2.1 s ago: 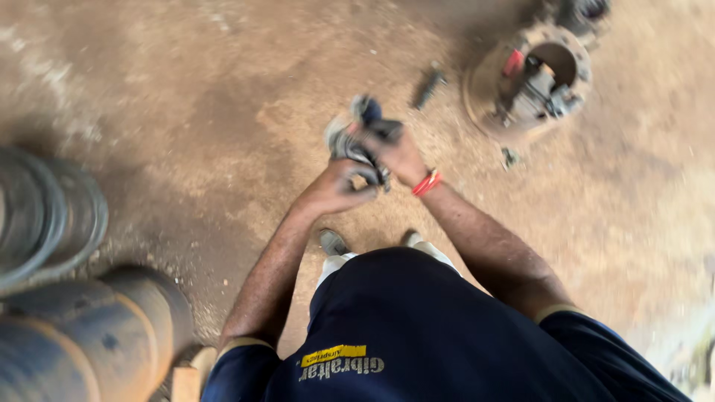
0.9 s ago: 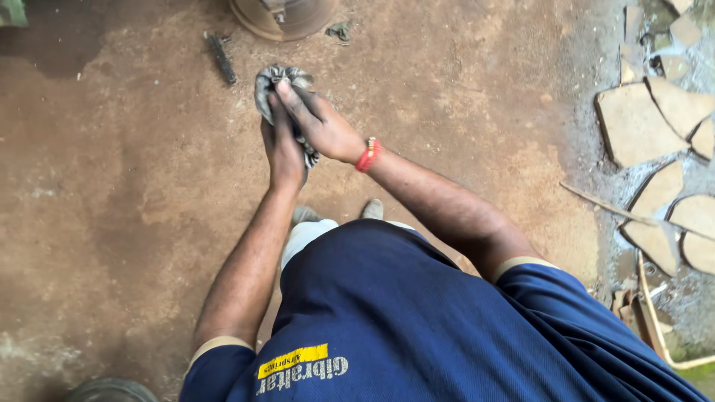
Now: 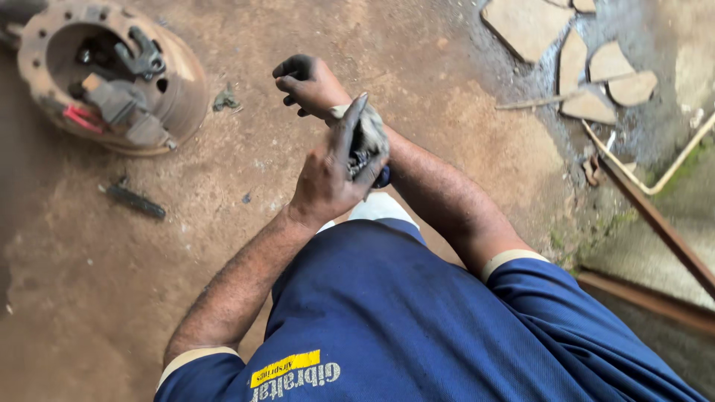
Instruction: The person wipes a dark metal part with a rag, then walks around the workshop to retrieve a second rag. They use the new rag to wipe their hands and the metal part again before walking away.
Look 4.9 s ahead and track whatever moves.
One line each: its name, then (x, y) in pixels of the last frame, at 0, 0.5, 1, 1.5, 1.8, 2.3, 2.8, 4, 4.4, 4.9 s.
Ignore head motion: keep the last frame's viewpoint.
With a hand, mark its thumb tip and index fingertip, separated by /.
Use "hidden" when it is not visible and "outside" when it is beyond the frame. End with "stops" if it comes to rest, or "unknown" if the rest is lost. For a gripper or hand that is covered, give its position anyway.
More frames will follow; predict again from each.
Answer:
greasy grey and blue rag: (368, 143) outside outside outside outside outside outside outside outside outside
left hand: (382, 160)/(361, 109) outside outside outside outside outside outside outside outside unknown
right hand: (279, 81)/(277, 76) outside outside outside outside outside outside outside unknown

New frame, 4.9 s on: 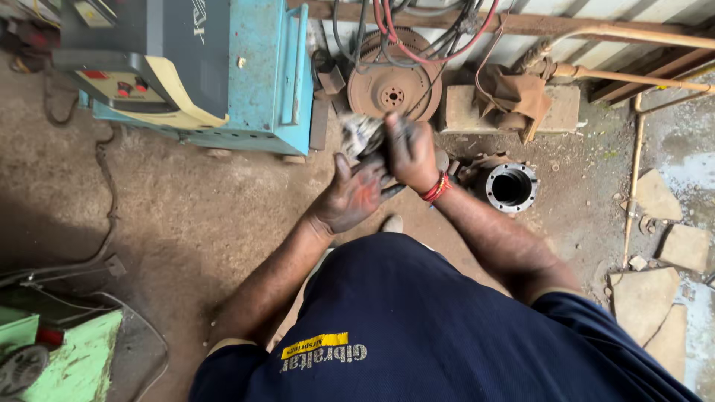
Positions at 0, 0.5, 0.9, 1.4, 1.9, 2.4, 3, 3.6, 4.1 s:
greasy grey and blue rag: (366, 138) (373, 134) (395, 150) (456, 130) (469, 122) (472, 125) (431, 111) (426, 105) (444, 81)
left hand: (338, 158)/(394, 141) (343, 152)/(333, 76) (407, 148)/(396, 71) (471, 205)/(509, 134) (484, 198)/(512, 128) (427, 120)/(443, 76) (446, 129)/(426, 60) (435, 147)/(405, 72) (423, 155)/(403, 92)
right hand: (387, 120)/(392, 141) (357, 170)/(356, 149) (410, 113)/(393, 132) (438, 138)/(439, 125) (452, 113)/(439, 120) (485, 117)/(486, 94) (420, 107)/(422, 105) (421, 101)/(416, 94) (435, 77)/(433, 84)

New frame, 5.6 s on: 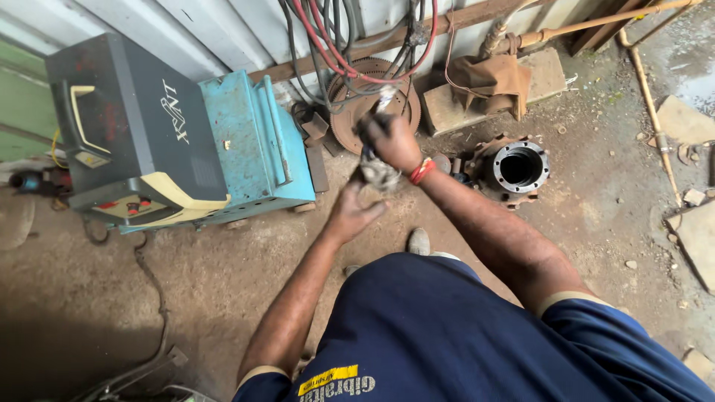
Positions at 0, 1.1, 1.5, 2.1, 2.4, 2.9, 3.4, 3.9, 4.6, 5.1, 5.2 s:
greasy grey and blue rag: (378, 151) (358, 194) (308, 206) (225, 250) (172, 284) (86, 247) (113, 175) (88, 177) (109, 132) (72, 58) (82, 84)
left hand: (391, 204)/(382, 161) (321, 208)/(333, 146) (291, 206)/(311, 186) (213, 250)/(230, 230) (142, 293)/(153, 268) (74, 258)/(83, 231) (76, 250)/(89, 243) (60, 217)/(73, 215) (90, 216)/(100, 215) stops
right hand: (365, 115)/(367, 123) (357, 179)/(352, 177) (316, 239)/(304, 209) (230, 277)/(211, 274) (133, 337)/(84, 307) (70, 255)/(44, 245) (128, 177)/(118, 179) (98, 188)/(85, 180) (112, 152)/(112, 141) (85, 90)/(72, 60) (96, 121)/(97, 107)

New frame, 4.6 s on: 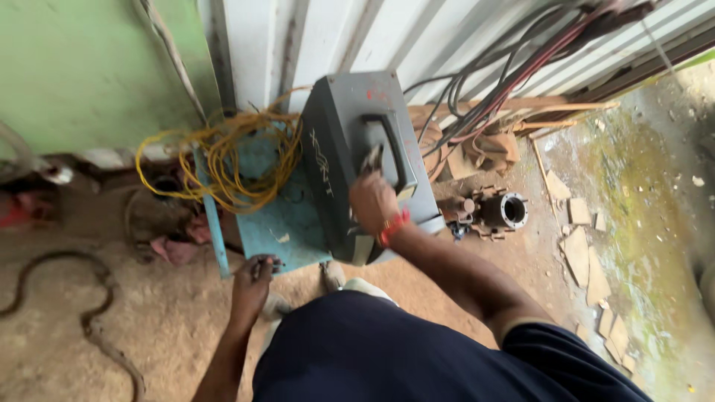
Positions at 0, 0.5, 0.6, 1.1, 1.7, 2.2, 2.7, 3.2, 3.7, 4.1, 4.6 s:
greasy grey and blue rag: (371, 165) (339, 82) (335, 109) (365, 220) (468, 263) (553, 293) (591, 263) (657, 261) (660, 301) outside outside
left hand: (269, 259)/(274, 258) (258, 263)/(263, 261) (261, 261)/(267, 260) (353, 196)/(368, 181) (481, 248)/(478, 250) (566, 281)/(553, 295) (594, 260)/(595, 258) (656, 257)/(662, 276) (667, 287)/(663, 300) outside outside/(714, 286)
right hand: (366, 186)/(372, 175) (329, 115)/(337, 83) (335, 149)/(338, 134) (365, 247)/(360, 218) (442, 313)/(436, 305) (606, 354)/(588, 321) (647, 297)/(656, 284) (637, 289)/(638, 290) (651, 303)/(657, 302) outside outside

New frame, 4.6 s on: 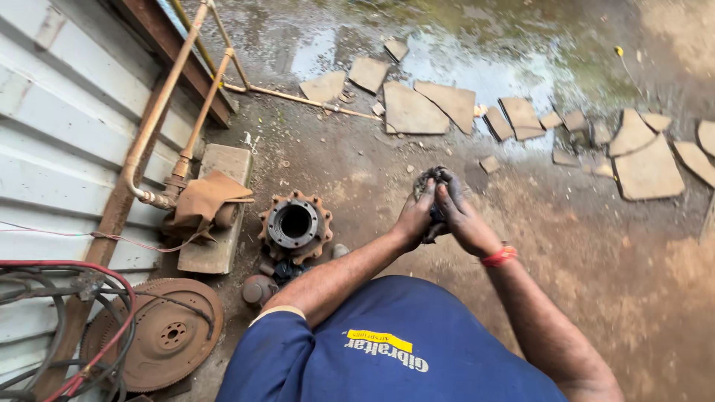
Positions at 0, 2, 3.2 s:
greasy grey and blue rag: (433, 199) outside (429, 57)
left hand: (429, 184)/(445, 188) (324, 6)/(307, 10) (407, 49)/(416, 41)
right hand: (441, 188)/(438, 169) outside/(302, 7) (410, 26)/(411, 45)

